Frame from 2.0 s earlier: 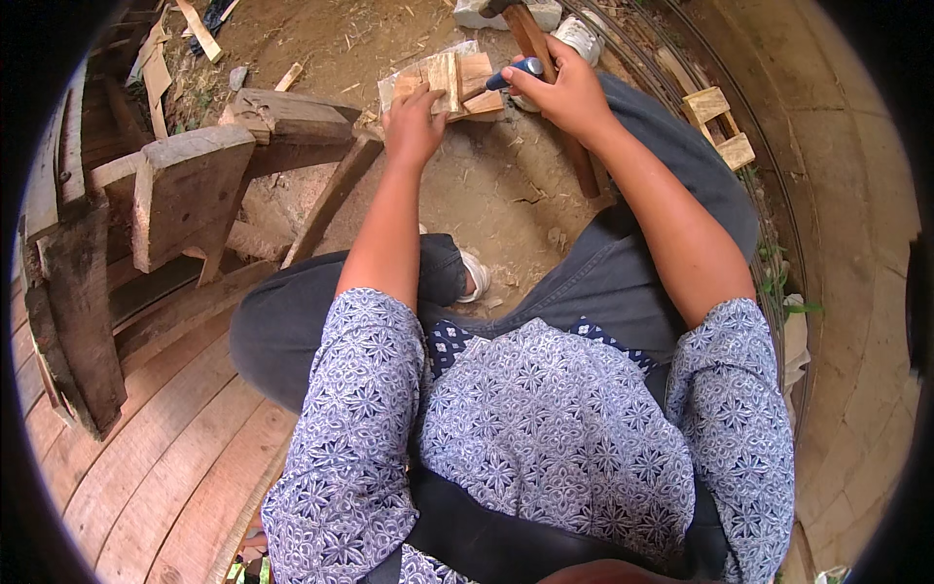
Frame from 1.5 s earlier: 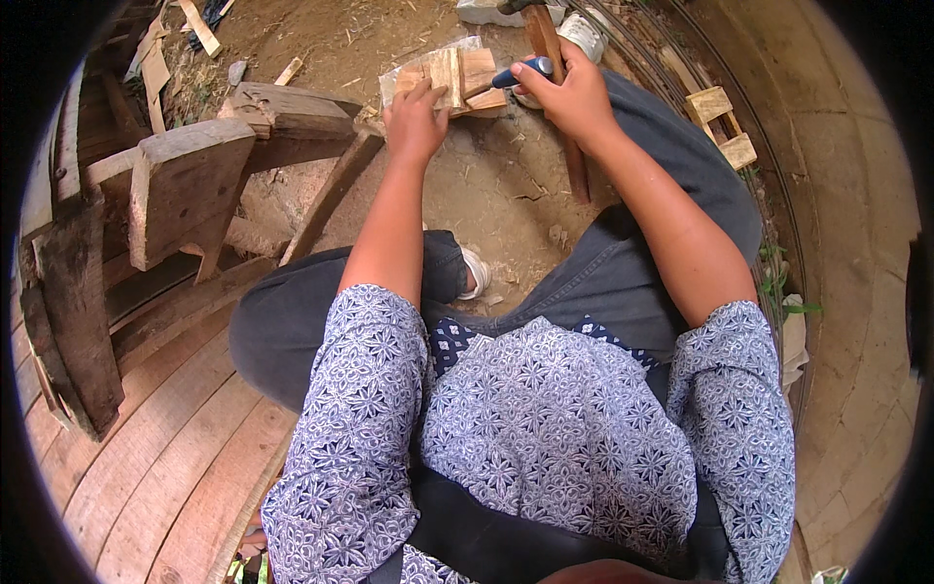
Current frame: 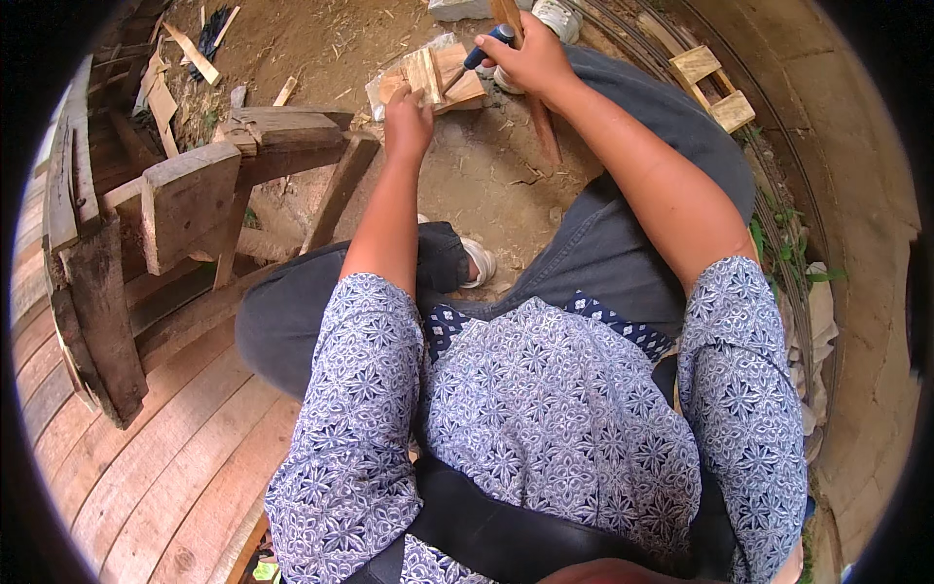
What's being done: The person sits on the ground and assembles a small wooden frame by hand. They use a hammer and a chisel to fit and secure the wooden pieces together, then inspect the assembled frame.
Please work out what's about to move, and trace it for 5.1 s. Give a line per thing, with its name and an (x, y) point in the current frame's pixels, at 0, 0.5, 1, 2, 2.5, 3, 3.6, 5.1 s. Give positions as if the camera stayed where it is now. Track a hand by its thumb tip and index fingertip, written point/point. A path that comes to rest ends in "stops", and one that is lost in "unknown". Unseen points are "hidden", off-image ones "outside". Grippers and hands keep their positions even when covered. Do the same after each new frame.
claw hammer with wooden handle: (525, 66) (513, 70) (553, 93) (542, 111) (544, 121) (549, 125) (468, 135) (463, 136)
chisel with blue handle: (473, 60) (472, 57) (468, 62) (433, 57) (415, 56) (435, 45) (384, 35) (467, 36)
left hand: (430, 104)/(422, 90) (449, 82)/(437, 52) (475, 71)/(480, 51) (442, 66)/(440, 49) (430, 57)/(425, 40) (452, 46)/(441, 35) (399, 27)/(387, 25) (480, 43)/(467, 31)
right hand: (480, 40)/(496, 22) (468, 46)/(493, 21) (509, 32)/(527, 23) (528, 90)/(529, 64) (527, 94)/(523, 79) (529, 94)/(526, 78) (461, 142)/(462, 110) (462, 143)/(459, 111)

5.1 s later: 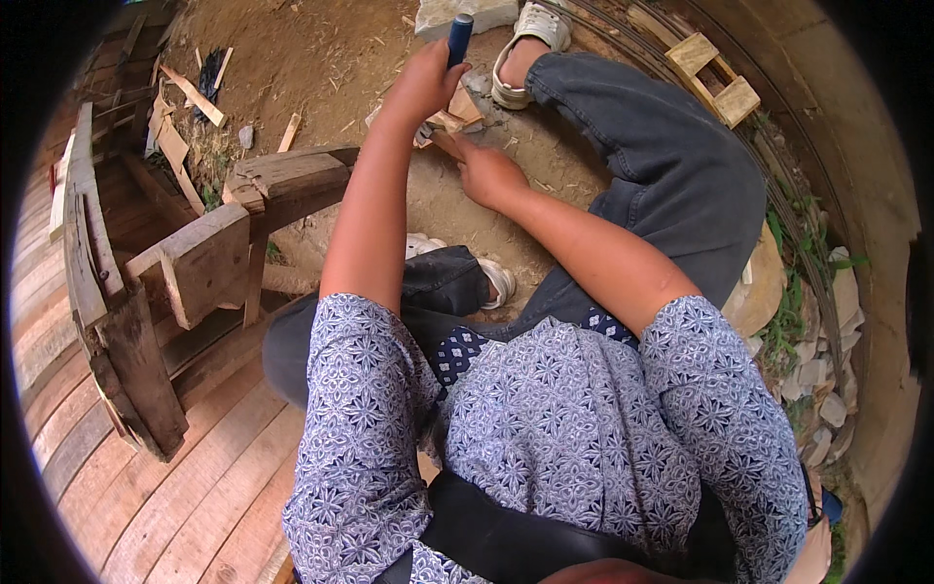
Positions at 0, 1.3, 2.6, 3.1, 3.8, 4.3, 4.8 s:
claw hammer with wooden handle: (467, 161) (477, 152) (496, 148) (479, 150) stops
chisel with blue handle: (454, 61) (453, 65) (387, 110) (402, 76) (435, 68) stops
left hand: (468, 67)/(454, 56) (465, 70)/(451, 56) (388, 105)/(381, 102) (417, 71)/(406, 65) (449, 66)/(435, 54) (453, 60)/(437, 50) (452, 59)/(435, 50)
right hand: (466, 168)/(460, 136) (472, 165)/(465, 133) (486, 154)/(482, 128) (486, 163)/(475, 132) (482, 167)/(471, 138) unknown

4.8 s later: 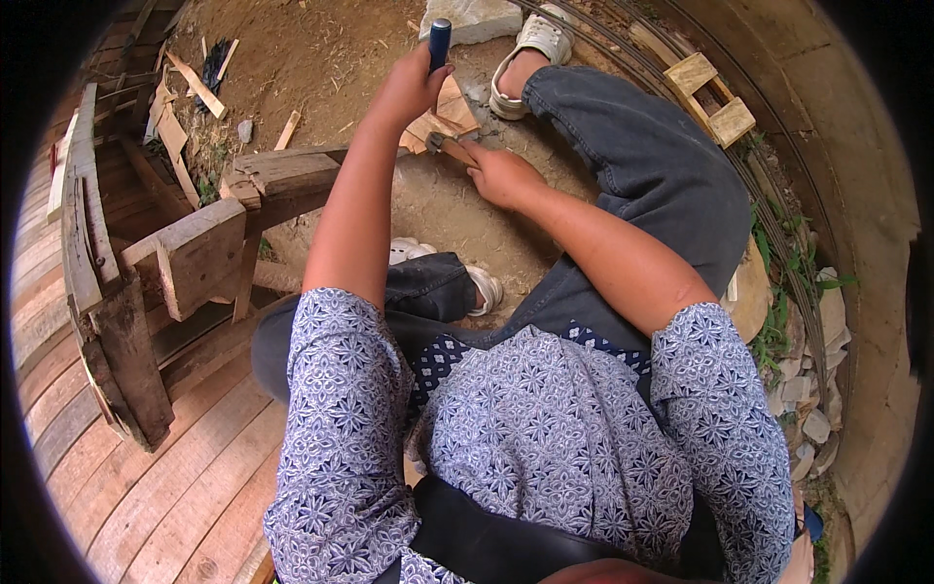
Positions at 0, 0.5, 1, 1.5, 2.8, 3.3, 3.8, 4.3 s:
claw hammer with wooden handle: (470, 159) (470, 160) (485, 146) (548, 87) (531, 128) (513, 142) (531, 192) (510, 123)
chisel with blue handle: (436, 70) (439, 69) (446, 69) (456, 69) (381, 97) (393, 103) (412, 97) (396, 101)
left hand: (452, 67)/(436, 58) (455, 67)/(441, 56) (458, 74)/(443, 63) (465, 77)/(455, 58) (388, 78)/(380, 73) (396, 89)/(389, 84) (421, 85)/(416, 79) (402, 88)/(401, 84)
right hand: (475, 174)/(467, 143) (476, 172)/(465, 141) (479, 153)/(479, 134) (514, 39)/(522, 38) (494, 108)/(497, 103) (476, 118)/(479, 116) (481, 177)/(498, 169) (469, 118)/(502, 105)

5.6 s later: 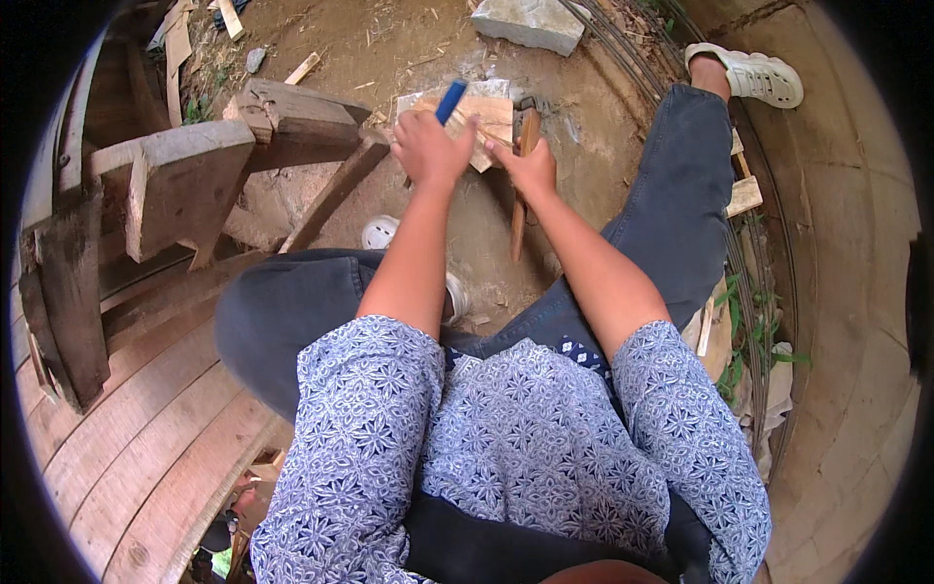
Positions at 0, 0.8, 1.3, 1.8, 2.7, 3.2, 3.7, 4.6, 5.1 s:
claw hammer with wooden handle: (524, 168) (544, 159) (546, 157) (540, 158) (532, 158) (605, 108) (580, 136) (453, 170) (447, 169)
chisel with blue handle: (441, 117) (428, 66) (446, 76) (449, 78) (452, 78) (467, 86) (454, 84) (450, 66) (449, 72)
small wooden frame piece: (474, 146) (460, 129) stops
left hand: (469, 121)/(426, 120) (447, 57)/(439, 57) (473, 46)/(462, 67) (475, 56)/(464, 76) (480, 58)/(465, 78) (495, 66)/(479, 77) (479, 61)/(466, 79) (485, 41)/(472, 64) (480, 48)/(464, 70)
right hand: (487, 147)/(526, 148) (522, 122)/(529, 129) (531, 117)/(535, 123) (523, 119)/(529, 126) (518, 119)/(519, 127) (580, 79)/(578, 51) (556, 85)/(559, 82) (458, 185)/(457, 165) (458, 186)/(453, 164)

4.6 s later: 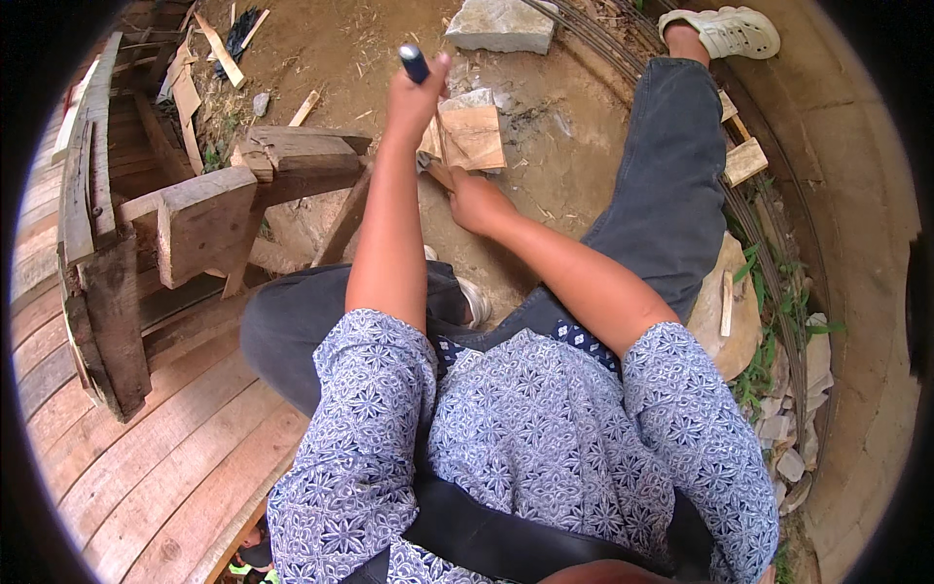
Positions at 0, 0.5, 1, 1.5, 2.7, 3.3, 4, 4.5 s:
chisel with blue handle: (425, 86) (427, 92) (430, 98) (431, 96) (433, 97) (432, 97) (437, 98) (443, 96)
left hand: (450, 57)/(446, 81) (449, 64)/(440, 88) (453, 69)/(444, 91) (450, 64)/(439, 89) (457, 66)/(447, 83) (454, 66)/(444, 85) (462, 69)/(446, 92) (470, 70)/(453, 94)

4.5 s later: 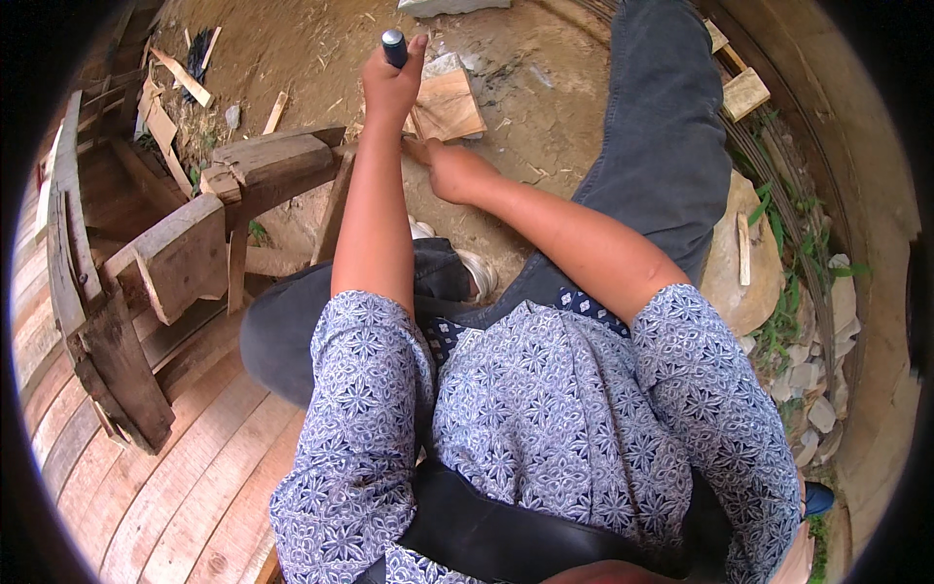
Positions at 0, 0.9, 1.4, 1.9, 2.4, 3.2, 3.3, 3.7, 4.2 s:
claw hammer with wooden handle: (430, 159) (496, 97) (504, 117) (514, 139) (525, 152) stops
chisel with blue handle: (400, 72) (384, 78) (344, 105) (345, 91) (465, 95) (518, 173) stops
small wooden frame piece: (409, 120) (409, 120) (409, 120) (409, 120) (409, 120) (407, 108) (435, 89) (447, 90) (399, 98)
left hand: (423, 39)/(413, 67) (427, 35)/(421, 45) (345, 73)/(357, 88) (346, 54)/(353, 69) (517, 85)/(490, 39) (425, 127)/(387, 110) (438, 115)/(406, 89) (427, 85)/(424, 102) (378, 88)/(395, 102)
right hand: (441, 171)/(436, 155) (435, 45)/(455, 41) (471, 71)/(465, 73) (483, 101)/(492, 106) (513, 63)/(500, 76) (464, 109)/(473, 93) (458, 99)/(471, 87) (455, 108)/(451, 129) (509, 95)/(531, 81)

